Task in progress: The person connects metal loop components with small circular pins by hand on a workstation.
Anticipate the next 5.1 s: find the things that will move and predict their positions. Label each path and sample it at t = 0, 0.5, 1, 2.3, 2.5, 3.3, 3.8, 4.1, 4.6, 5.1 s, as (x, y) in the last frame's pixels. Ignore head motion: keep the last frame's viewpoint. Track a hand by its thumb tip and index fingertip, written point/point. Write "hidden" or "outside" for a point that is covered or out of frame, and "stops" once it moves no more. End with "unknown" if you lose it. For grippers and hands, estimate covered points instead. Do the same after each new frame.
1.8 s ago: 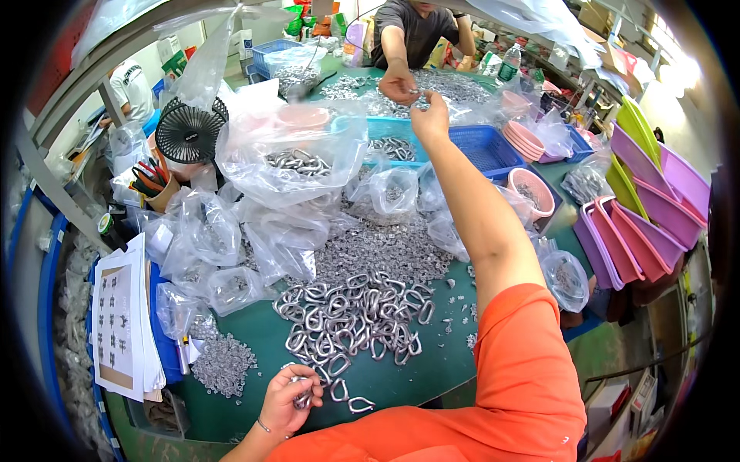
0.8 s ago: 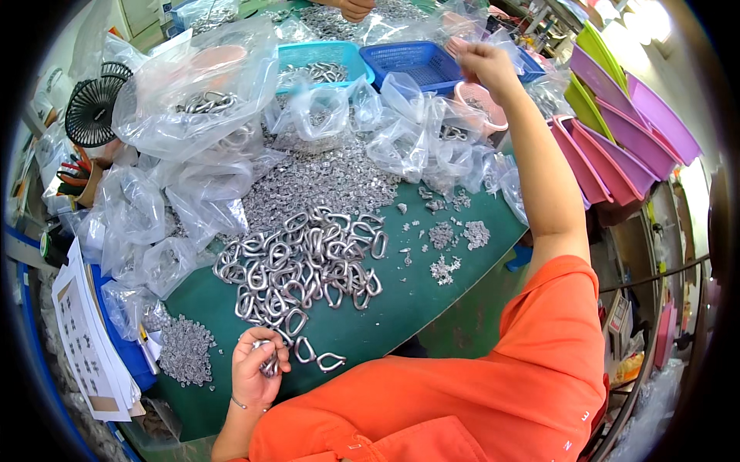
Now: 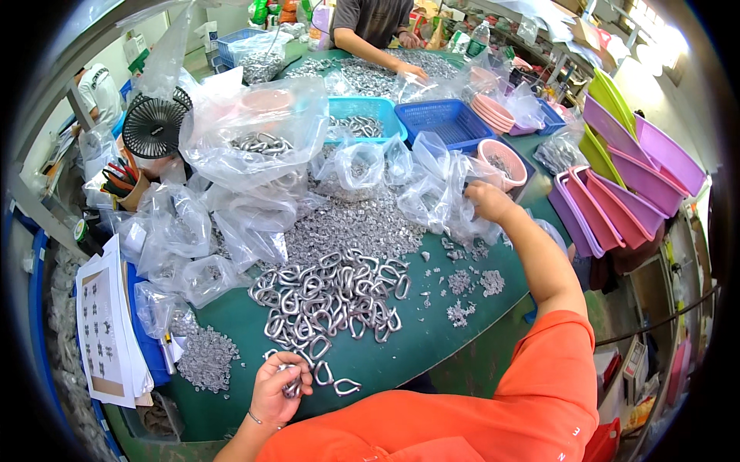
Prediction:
bunch of silver metal loops: (290, 382) (291, 379) (285, 390) (290, 385) (299, 389) (298, 388) (295, 385) (296, 385) (296, 389) (304, 395)
silver metal loop: hidden hidden hidden (311, 365) (317, 365) (324, 362) (326, 362) (326, 362) hidden hidden
silver metal loop: hidden hidden hidden (315, 346) (315, 346) (315, 346) (315, 346) (315, 346) (319, 345) (317, 363)
left hand: (294, 369)/(296, 360) (297, 366)/(299, 357) (291, 372)/(293, 364) (298, 364)/(304, 356) (294, 364)/(305, 363) (305, 367)/(309, 355) (307, 370)/(308, 357) (307, 370)/(309, 359) (304, 373)/(305, 368) (303, 368)/(315, 370)
right hand: (475, 202)/(470, 199) (474, 172)/(468, 170) (360, 85)/(328, 58) (333, 376)/(327, 363) (336, 367)/(332, 361) (346, 365)/(340, 361) (345, 365)/(344, 343) (347, 363)/(340, 353) (331, 339)/(335, 331) (338, 363)/(327, 362)

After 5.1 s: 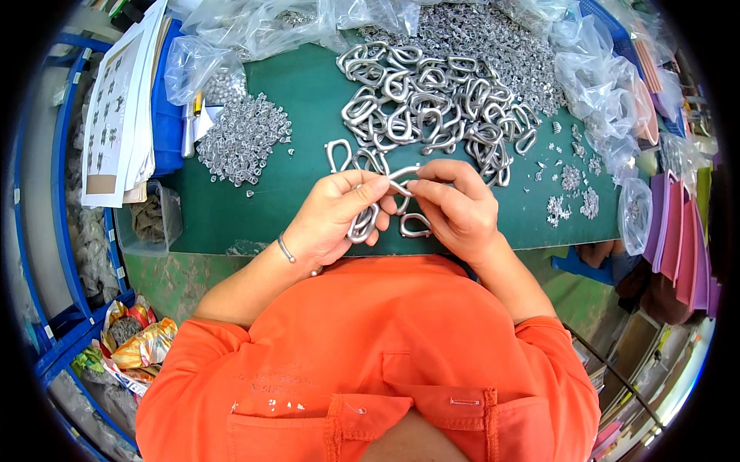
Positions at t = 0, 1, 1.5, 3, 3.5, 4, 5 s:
bunch of silver metal loops: (363, 219) (361, 203) (343, 189) hidden hidden hidden hidden
silver metal loop: (402, 180) (420, 174) hidden hidden hidden hidden hidden
silver metal loop: hidden hidden hidden (380, 167) (398, 183) (406, 193) hidden
left hand: (380, 180)/(392, 189) (385, 184)/(388, 171) (323, 148)/(358, 155) (330, 163)/(332, 153) (382, 175)/(390, 175) (382, 191)/(384, 185) (357, 181)/(358, 174)
right hand: (427, 192)/(420, 184) (442, 166)/(438, 150) (510, 8)/outside (391, 170)/(398, 164) (415, 183)/(418, 176) (418, 200)/(415, 185) (614, 117)/(613, 101)

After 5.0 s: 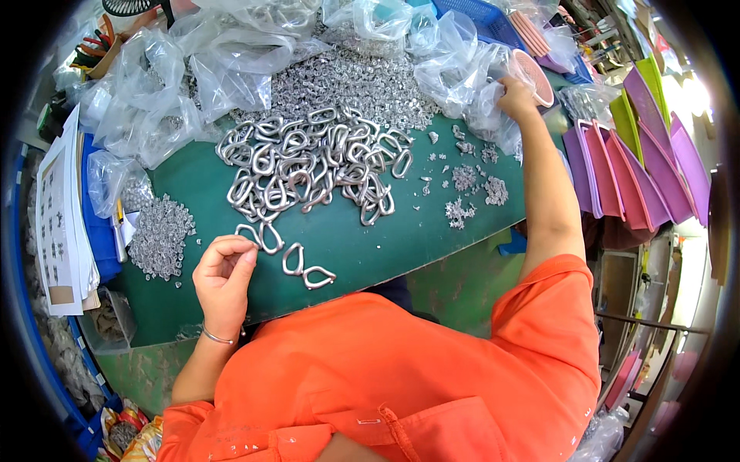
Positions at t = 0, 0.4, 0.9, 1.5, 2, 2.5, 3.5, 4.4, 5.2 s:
silver metal loop: (319, 277) (319, 277) (319, 277) (319, 277) (312, 266) (297, 264) (301, 257) (252, 268) (260, 275)
left hand: (252, 254)/(250, 249) (251, 250)/(249, 247) (246, 249)/(244, 245) (270, 264)/(263, 242) (288, 255)/(293, 251) (276, 255)/(284, 244) (275, 256)/(280, 246) (272, 257)/(278, 257) (275, 256)/(278, 246)
right hand: (501, 98)/(496, 84) (504, 71)/(504, 68) (498, 78)/(489, 72) (527, 49)/(524, 38) (329, 267)/(328, 255) (322, 259)/(316, 246) (327, 253)/(318, 245) (310, 263)/(306, 253) (322, 244)/(311, 238)

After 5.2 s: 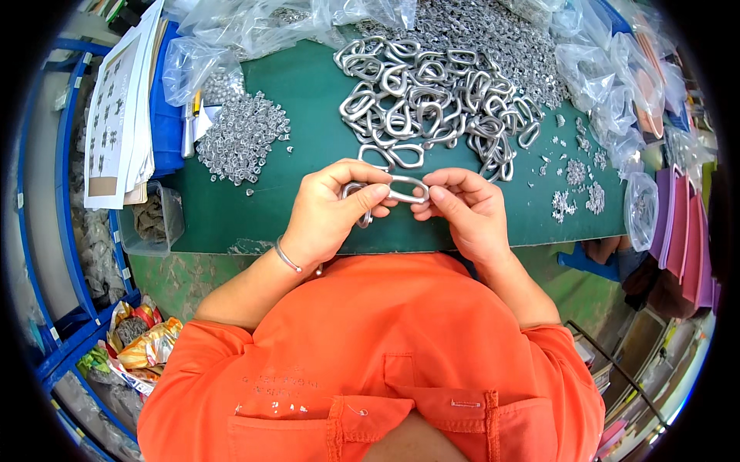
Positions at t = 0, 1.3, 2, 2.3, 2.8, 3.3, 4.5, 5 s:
silver metal loop: (406, 156) (410, 185) (410, 183) hidden hidden hidden hidden hidden
silver metal loop: (376, 157) (376, 157) (376, 157) (376, 157) (379, 179) (395, 179) (354, 197) hidden
bunch of silver metal loops: hidden (361, 227) (366, 221) (350, 212) (344, 217) (348, 205) (351, 217) (368, 196)
left hand: (382, 187)/(386, 177) (382, 185)/(385, 200) (377, 177)/(389, 190) (350, 163)/(371, 179) (364, 178)/(366, 181) (372, 181)/(380, 172) (368, 182)/(375, 180) (392, 184)/(391, 175)
right hand: (438, 189)/(427, 179) (419, 193)/(427, 181) (440, 187)/(437, 167) (408, 198)/(402, 188) (400, 195)/(401, 182) (419, 191)/(421, 170) (412, 142)/(411, 132) (409, 180)/(404, 159)

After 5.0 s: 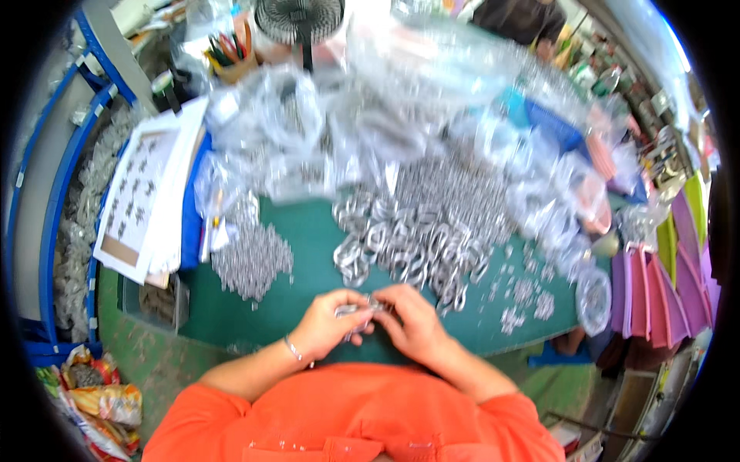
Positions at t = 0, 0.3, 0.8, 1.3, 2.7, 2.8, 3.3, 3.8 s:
bunch of silver metal loops: (349, 321) (350, 321) (352, 332) (352, 328) (348, 332) (349, 330) (339, 323) (339, 279)
left hand: (368, 313)/(368, 306) (361, 305)/(363, 303) (365, 308)/(370, 314) (359, 300)/(370, 309) (362, 308)/(365, 309) (362, 308)/(364, 310) (345, 297)/(350, 299) (351, 268)/(353, 263)
right hand: (382, 312)/(378, 297) (379, 305)/(378, 294) (373, 320)/(371, 303) (404, 304)/(397, 293) (398, 321)/(412, 297) (399, 321)/(406, 303) (493, 191)/(487, 182) (412, 232)/(380, 235)

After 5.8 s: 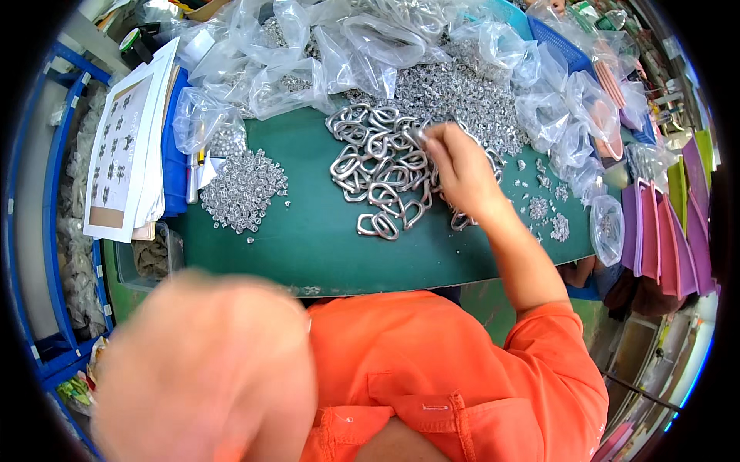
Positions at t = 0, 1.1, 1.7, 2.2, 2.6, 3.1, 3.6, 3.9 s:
silver metal loop: (419, 136) (396, 232) (395, 237) (349, 249) (342, 230) (341, 233) (350, 251) (347, 245)
silver metal loop: hidden hidden hidden hidden (387, 224) (389, 239) (401, 262) (412, 246)
left hand: (328, 260)/(355, 238) (374, 227)/(381, 217) (371, 222)/(379, 227) (368, 230)/(373, 238) (370, 224)/(369, 217) (366, 230)/(377, 219) (374, 263)/(384, 236) (372, 245)/(381, 238)
right hand: (437, 148)/(434, 143) (406, 243)/(397, 225) (413, 242)/(411, 222) (391, 205)/(398, 199) (391, 233)/(393, 219) (411, 249)/(401, 226) (420, 271)/(412, 250) (426, 249)/(430, 237)

